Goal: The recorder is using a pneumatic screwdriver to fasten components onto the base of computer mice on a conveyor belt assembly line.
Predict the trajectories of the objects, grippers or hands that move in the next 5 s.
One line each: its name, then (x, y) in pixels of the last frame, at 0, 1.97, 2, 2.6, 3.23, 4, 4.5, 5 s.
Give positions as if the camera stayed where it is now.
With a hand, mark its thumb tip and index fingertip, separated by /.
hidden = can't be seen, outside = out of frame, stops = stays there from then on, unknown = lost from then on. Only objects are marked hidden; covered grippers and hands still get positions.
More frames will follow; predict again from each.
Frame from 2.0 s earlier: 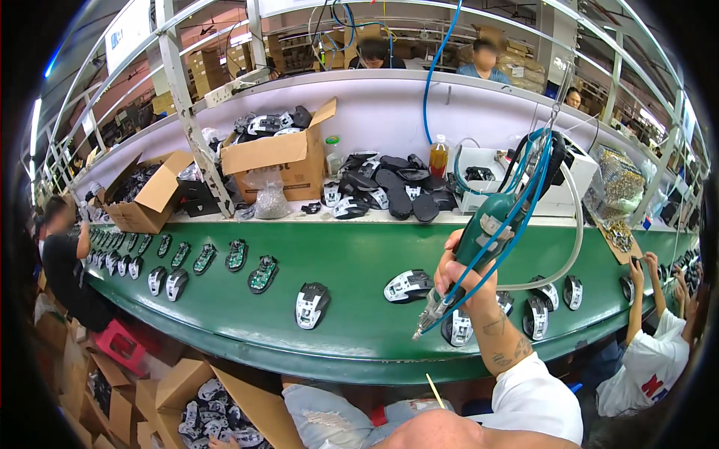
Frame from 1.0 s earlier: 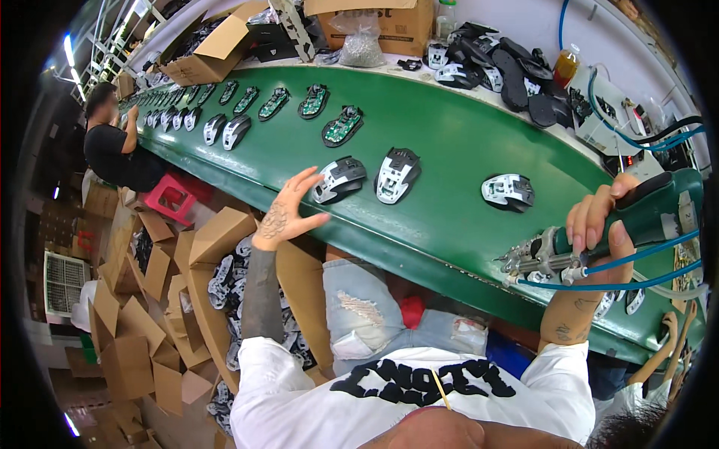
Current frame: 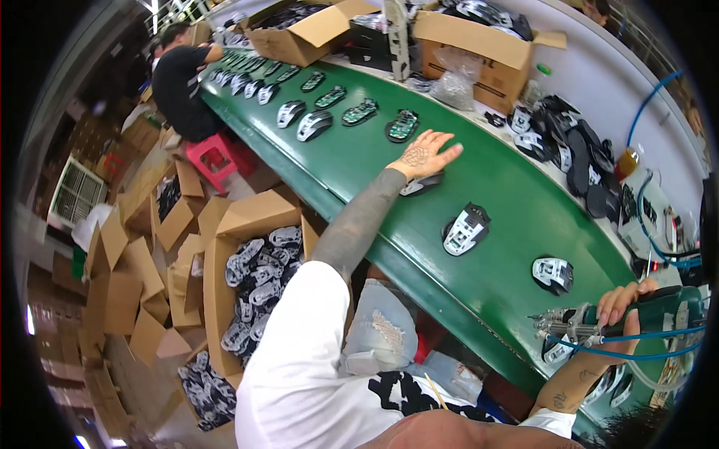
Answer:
green pneumatic screwdriver: (635, 314) (628, 321) (627, 320) (614, 306) (614, 307) (628, 311) (638, 331) (619, 330)
black and white mouse: (465, 229) (465, 229) (465, 229) (465, 229) (465, 229) (465, 229) (492, 277) (487, 303)
black and white mouse shell: (315, 125) (387, 154) (386, 152) (389, 167) stops
black and white mouse shell: (290, 113) (290, 113) (290, 113) (288, 116) (376, 106) (397, 144) stops
left hand: (455, 150)/(448, 134) (404, 162)/(395, 135) (404, 159)/(395, 135) (308, 118)/(292, 104) (380, 121)/(375, 98) (429, 114)/(424, 100) (489, 260)/(501, 246) (477, 289)/(494, 264)
right hand: (632, 314)/(641, 284) (632, 321)/(643, 295) (631, 318)/(642, 293) (641, 349)/(658, 296) (631, 328)/(635, 300) (630, 310)/(643, 285) (652, 331)/(655, 296) (639, 337)/(645, 305)

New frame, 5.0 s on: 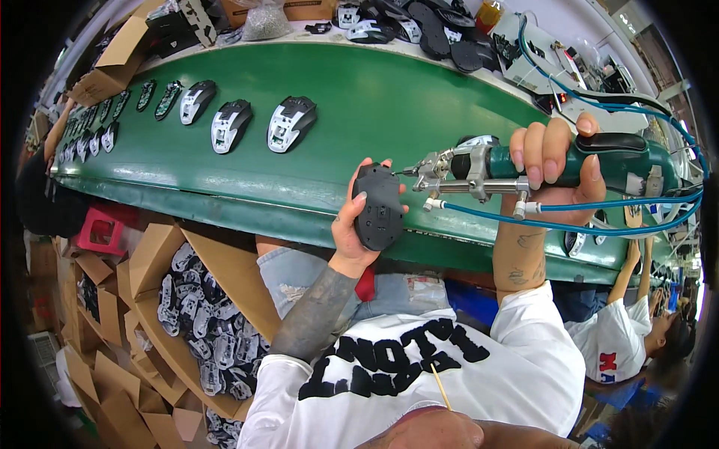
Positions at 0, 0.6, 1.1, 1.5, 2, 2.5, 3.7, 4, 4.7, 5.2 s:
green pneumatic screwdriver: (567, 164) (545, 162) (570, 176) (553, 167) (552, 219) (529, 213) (561, 222) (620, 220) (587, 167) (543, 147)
black and white mouse: (377, 207) (369, 207) (378, 206) (378, 209) (352, 197) (349, 197) (373, 187) (404, 129) (410, 150) (410, 150)
black and white mouse shell: (291, 123) (291, 123) (291, 123) (291, 123) (291, 123) (291, 123) (291, 123) (291, 123) (346, 191) (362, 211)
left hand: (360, 197)/(370, 160) (352, 195)/(364, 160) (367, 192)/(376, 158) (366, 194)/(375, 159) (331, 187)/(337, 154) (332, 190)/(336, 154) (384, 181)/(373, 145) (422, 153)/(418, 114) (311, 161)/(334, 140) (341, 210)/(353, 153)
right hand: (601, 164)/(589, 121) (588, 168)/(572, 130) (623, 189)/(612, 142) (605, 175)/(590, 131) (625, 245)/(615, 183) (575, 247)/(559, 187) (615, 257)/(601, 184) (659, 241)/(651, 189) (655, 184)/(634, 113) (610, 153)/(584, 91)

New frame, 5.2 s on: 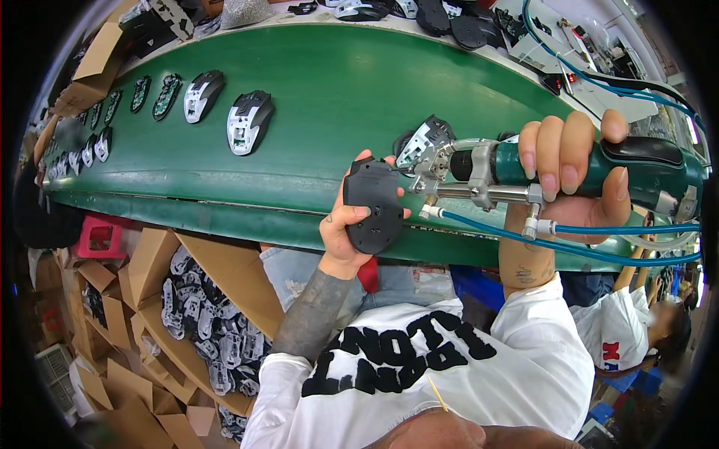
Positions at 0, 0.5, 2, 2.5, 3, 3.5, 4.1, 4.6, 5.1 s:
green pneumatic screwdriver: (573, 166) (614, 190) (557, 210) (561, 220) (563, 220) (583, 221) (597, 221) (566, 234) (560, 227)
black and white mouse shell: (373, 205) (374, 205) (361, 206) (357, 202) (377, 203) (372, 201) (370, 200) (377, 200) (379, 197)
left hand: (361, 211)/(368, 150) (367, 207)/(370, 145) (359, 188)/(357, 148) (350, 194)/(349, 151) (360, 197)/(359, 153) (353, 191)/(352, 154) (355, 188)/(352, 152) (363, 189)/(359, 152) (360, 188)/(358, 156)
right hand: (630, 178)/(615, 120) (679, 227)/(683, 170) (604, 225)/(589, 172) (626, 267)/(621, 201) (616, 269)/(616, 210) (638, 270)/(641, 212) (654, 263)/(657, 210) (623, 276)/(622, 213) (611, 272)/(602, 208)

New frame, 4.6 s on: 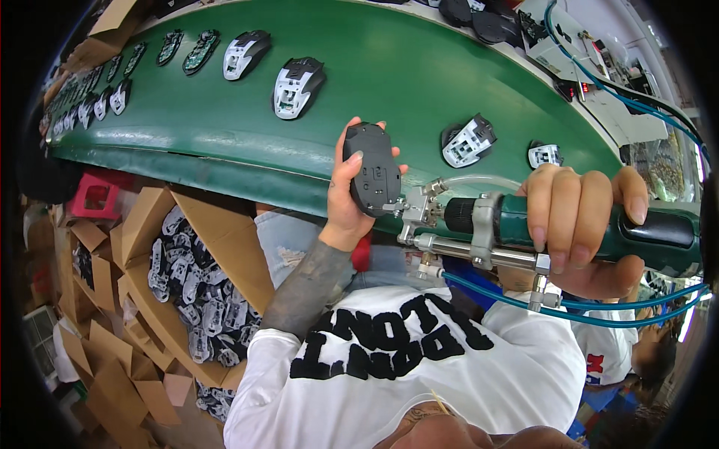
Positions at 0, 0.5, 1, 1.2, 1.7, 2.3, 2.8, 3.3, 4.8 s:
green pneumatic screwdriver: (579, 227) (573, 217) (629, 200) (622, 181) (628, 188) (602, 161) (590, 156) (623, 187) (581, 197)
black and white mouse shell: (372, 168) (368, 166) (410, 94) (409, 90) (427, 95) stops
black and white mouse shell: (298, 88) (298, 88) (298, 88) (298, 88) (330, 100) (383, 164) (385, 168) (397, 170) (358, 163)
left hand: (359, 156)/(361, 119) (356, 155)/(359, 123) (428, 115)/(424, 73) (428, 115)/(406, 70) (358, 99)/(342, 74) (358, 149)/(376, 123) (361, 151)/(378, 123) (375, 149)/(390, 124) (335, 145)/(352, 116)
right hand: (637, 289)/(646, 211) (625, 281)/(624, 202) (665, 215)/(656, 167) (654, 189)/(643, 146) (652, 201)/(640, 152) (646, 186)/(632, 127) (635, 180)/(620, 130) (669, 225)/(668, 167) (643, 251)/(629, 159)

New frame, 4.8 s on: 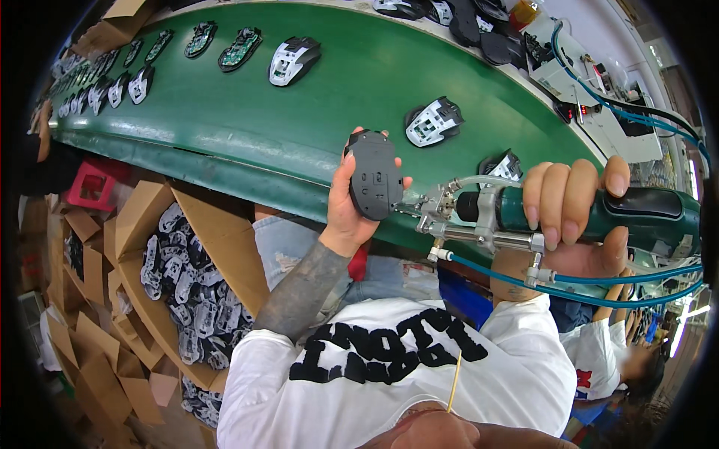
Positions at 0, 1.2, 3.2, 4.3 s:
green pneumatic screwdriver: (579, 213) (568, 223) (590, 165) (604, 161)
black and white mouse shell: (373, 175) (377, 174) (389, 125) (389, 125)
black and white mouse shell: hidden hidden (148, 109) (280, 42)
left hand: (348, 155)/(364, 129) (355, 153)/(368, 131) (166, 107)/(144, 112) (292, 53)/(269, 31)
right hand: (630, 258)/(620, 182) (622, 278)/(621, 201) (627, 172)/(613, 129) (634, 171)/(612, 122)

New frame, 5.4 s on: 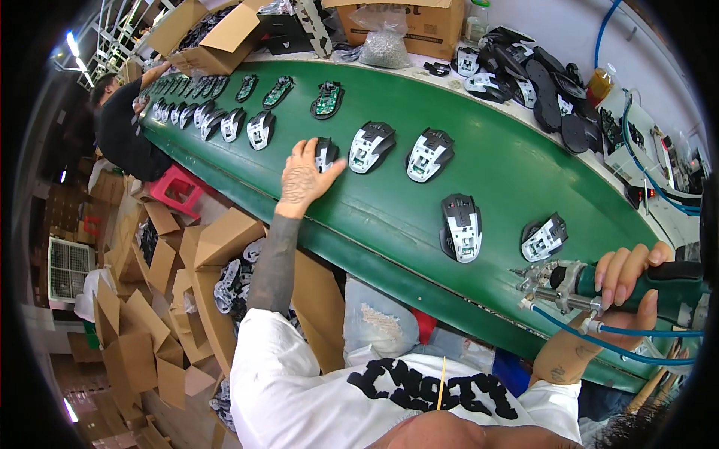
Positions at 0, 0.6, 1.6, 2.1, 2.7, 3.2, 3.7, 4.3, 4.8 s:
green pneumatic screwdriver: (629, 285) (636, 286) (639, 297) (617, 302) (608, 288) (630, 317) (618, 306) (618, 306) (617, 314)
black and white mouse shell: (429, 155) (429, 155) (437, 159) (450, 281) (448, 278) (461, 287) stops
black and white mouse shell: (322, 155) (330, 89) (332, 144) stops
left hand: (327, 154)/(308, 134) (340, 99)/(328, 76) (448, 170)/(436, 137) (431, 262)/(444, 228) (432, 261)/(449, 229) (454, 265)/(468, 236) (451, 266)/(464, 234) stops
right hand: (652, 298)/(653, 252) (651, 302)/(651, 253) (659, 310)/(657, 256) (651, 321)/(654, 270) (636, 305)/(634, 260) (660, 351)/(671, 303) (651, 331)/(654, 274) (646, 331)/(652, 277) (647, 337)/(654, 286)

